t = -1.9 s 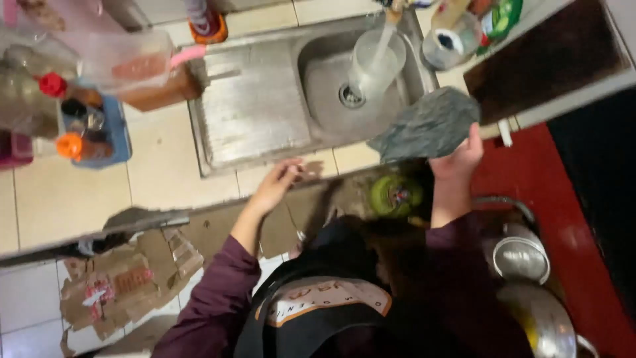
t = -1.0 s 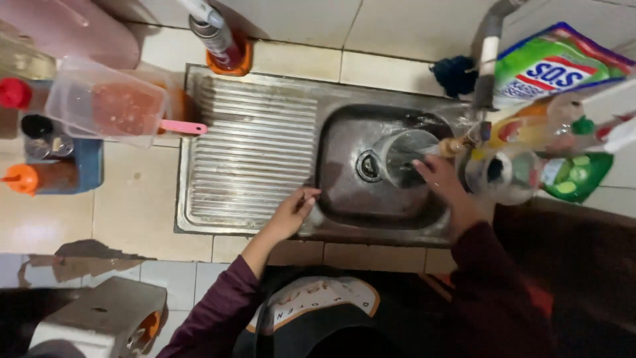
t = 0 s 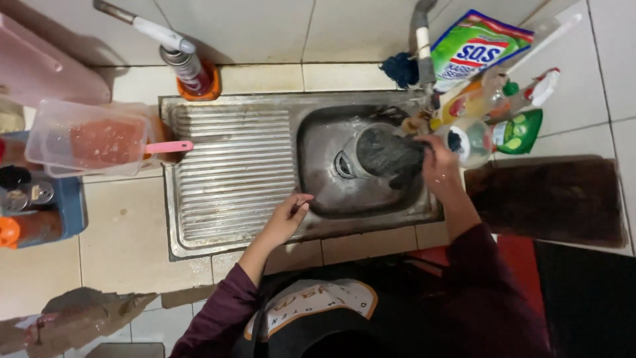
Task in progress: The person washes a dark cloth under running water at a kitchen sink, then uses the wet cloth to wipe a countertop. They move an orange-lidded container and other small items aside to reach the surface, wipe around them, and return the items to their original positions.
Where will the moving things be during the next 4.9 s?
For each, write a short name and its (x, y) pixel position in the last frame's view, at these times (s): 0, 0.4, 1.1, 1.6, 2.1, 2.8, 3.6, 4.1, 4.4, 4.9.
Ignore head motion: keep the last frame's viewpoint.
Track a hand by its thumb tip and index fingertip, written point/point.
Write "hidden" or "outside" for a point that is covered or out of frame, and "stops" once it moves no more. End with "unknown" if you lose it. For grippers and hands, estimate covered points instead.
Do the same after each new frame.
dark grey-green cloth: (391, 155) (393, 155) (398, 154) (401, 153) (405, 151) (386, 150) (370, 149) (339, 152) (326, 155) (316, 159)
left hand: (307, 205)/(312, 196) (284, 218)/(285, 214) (321, 197)/(325, 189) (282, 216)/(285, 209) (313, 210)/(319, 201) (287, 227)/(288, 220) (342, 188)/(340, 186) (333, 135)/(342, 137) (326, 130)/(331, 135) (328, 145)/(323, 152)
right hand: (428, 147)/(417, 137) (362, 166)/(358, 162) (427, 141)/(411, 131) (363, 166)/(363, 161) (451, 123)/(444, 120) (370, 163)/(372, 166) (365, 153)/(371, 146) (337, 142)/(339, 137) (326, 140)/(326, 143) (323, 148)/(320, 153)

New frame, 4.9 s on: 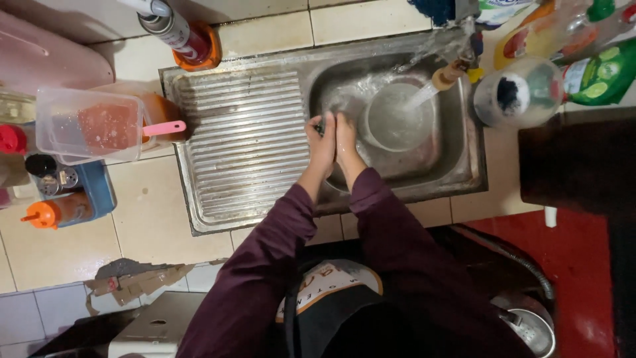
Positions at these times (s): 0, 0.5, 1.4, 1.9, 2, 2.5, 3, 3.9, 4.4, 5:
dark grey-green cloth: (322, 127) (312, 156) (279, 167) (281, 158) (285, 155) (405, 111) (417, 106) (295, 150) (270, 127) (269, 144)
clear plastic jug: (397, 117) (399, 112) (365, 138) (370, 143) (380, 140) (426, 103) (403, 107) stops
left hand: (328, 113)/(328, 119) (305, 147)/(295, 151) (267, 160)/(259, 164) (273, 148)/(274, 153) (278, 144)/(278, 149) (431, 109)/(401, 96) (419, 82)/(410, 89) (235, 145)/(241, 142) (238, 188)/(216, 170) (268, 171)/(268, 156)
right hand: (332, 112)/(332, 117) (385, 143)/(390, 142) (411, 121)/(403, 130) (423, 119)/(418, 119) (416, 132)/(415, 128) (407, 143)/(408, 129) (429, 117)/(460, 77) (343, 157)/(318, 137) (307, 156)/(325, 139) (363, 171)/(363, 156)

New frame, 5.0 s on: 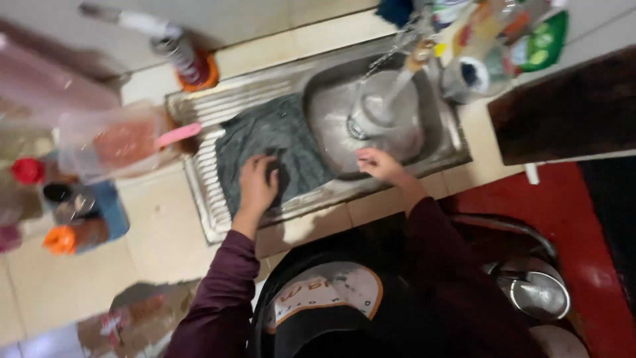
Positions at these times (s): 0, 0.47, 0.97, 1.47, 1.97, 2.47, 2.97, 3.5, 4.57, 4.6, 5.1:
yellow soap bottle with green cap: (477, 28) (488, 26) (513, 5) (285, 85) (248, 95) (241, 95) (210, 94) (250, 118) (462, 40) (464, 40) (480, 41)
left hand: (275, 173)/(274, 160) (418, 110)/(430, 107) (477, 101)/(483, 95) (314, 118)/(278, 99) (253, 153)/(205, 124) (249, 143)/(194, 111) (217, 128)/(164, 111) (239, 118)/(254, 112) (396, 99)/(403, 101) (393, 94)/(400, 95) (386, 78)/(396, 74)
right hand: (360, 163)/(357, 151) (515, 6)/outside outside (356, 167)/(376, 127) (294, 192)/(291, 171) (319, 175)/(313, 162) (318, 158)/(312, 149) (323, 164)/(327, 135) (481, 9)/outside (483, 13)/outside (405, 75)/(403, 75)

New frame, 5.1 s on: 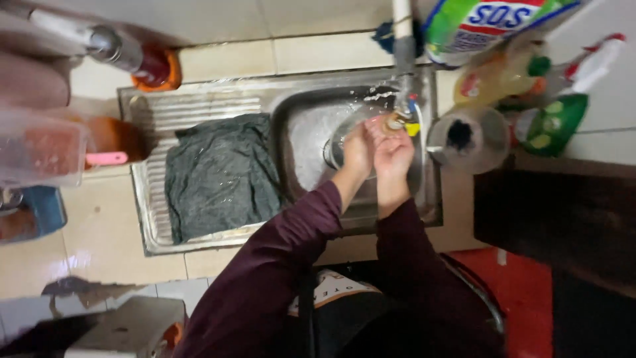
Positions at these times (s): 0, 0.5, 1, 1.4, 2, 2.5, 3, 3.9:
dark grey-green cloth: (223, 175) (223, 175) (223, 173) (218, 174) (221, 159) (204, 177) (225, 173) (209, 187)
left hand: (365, 117)/(378, 115) (330, 124)/(348, 117) (215, 223)/(218, 203) (215, 218)/(219, 199) (212, 215)/(215, 196) (199, 215)/(205, 198) (210, 211)/(212, 193) (206, 208)/(198, 186)
right hand: (384, 122)/(382, 121) (364, 119)/(355, 123) (252, 126)/(258, 117) (240, 153)/(247, 150) (250, 149)/(255, 149) (196, 150)/(201, 136) (205, 189)/(207, 184) (219, 202)/(219, 193)

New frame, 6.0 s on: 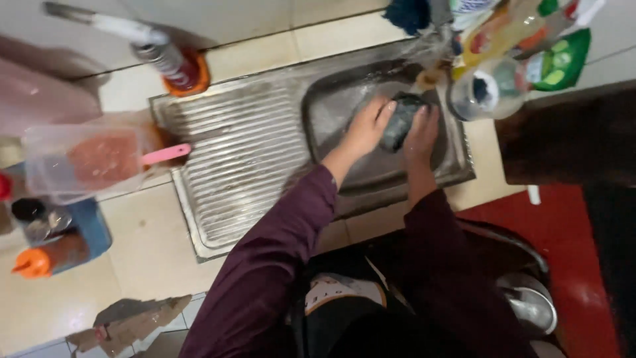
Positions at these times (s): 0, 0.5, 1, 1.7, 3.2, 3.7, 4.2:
dark grey-green cloth: (399, 120) (364, 142) (384, 128) hidden (333, 144) (338, 140) (292, 147)
clear plastic jug: (396, 127) (388, 114) (394, 116) (392, 112) (392, 118) (392, 118) (386, 128)
left hand: (388, 105)/(385, 100) (373, 125)/(373, 114) (380, 118)/(380, 104) (380, 122)/(388, 102) (350, 151)/(345, 157) (350, 151)/(347, 154) (324, 155)/(297, 147)
right hand: (411, 114)/(418, 108) (359, 140)/(363, 126) (379, 120)/(374, 118) (377, 119)/(375, 115) (318, 127)/(321, 112) (323, 107)/(327, 111) (394, 130)/(395, 131)

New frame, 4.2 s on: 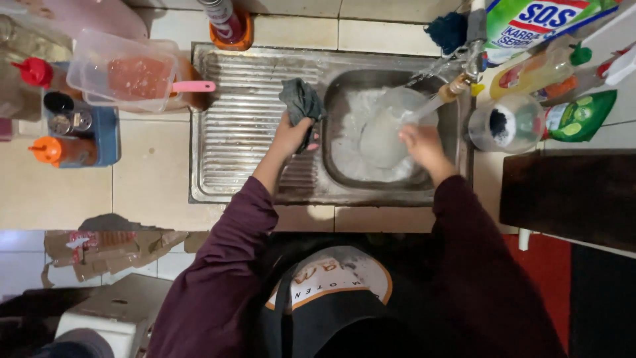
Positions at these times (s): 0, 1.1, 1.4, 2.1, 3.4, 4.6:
dark grey-green cloth: (302, 105) (341, 99) (421, 107) (406, 105) (423, 121) (407, 121)
clear plastic jug: (396, 129) (411, 124) (425, 109) (413, 120) (443, 99) (443, 99)
left hand: (328, 120)/(307, 110) (356, 104)/(340, 106) (426, 108)/(410, 98) (410, 101)/(410, 91) (445, 109)/(446, 98) (420, 101)/(418, 94)
right hand: (402, 134)/(403, 136) (406, 130)/(405, 126) (424, 136)/(427, 133) (414, 110)/(414, 109) (446, 117)/(455, 106) (426, 91)/(425, 85)

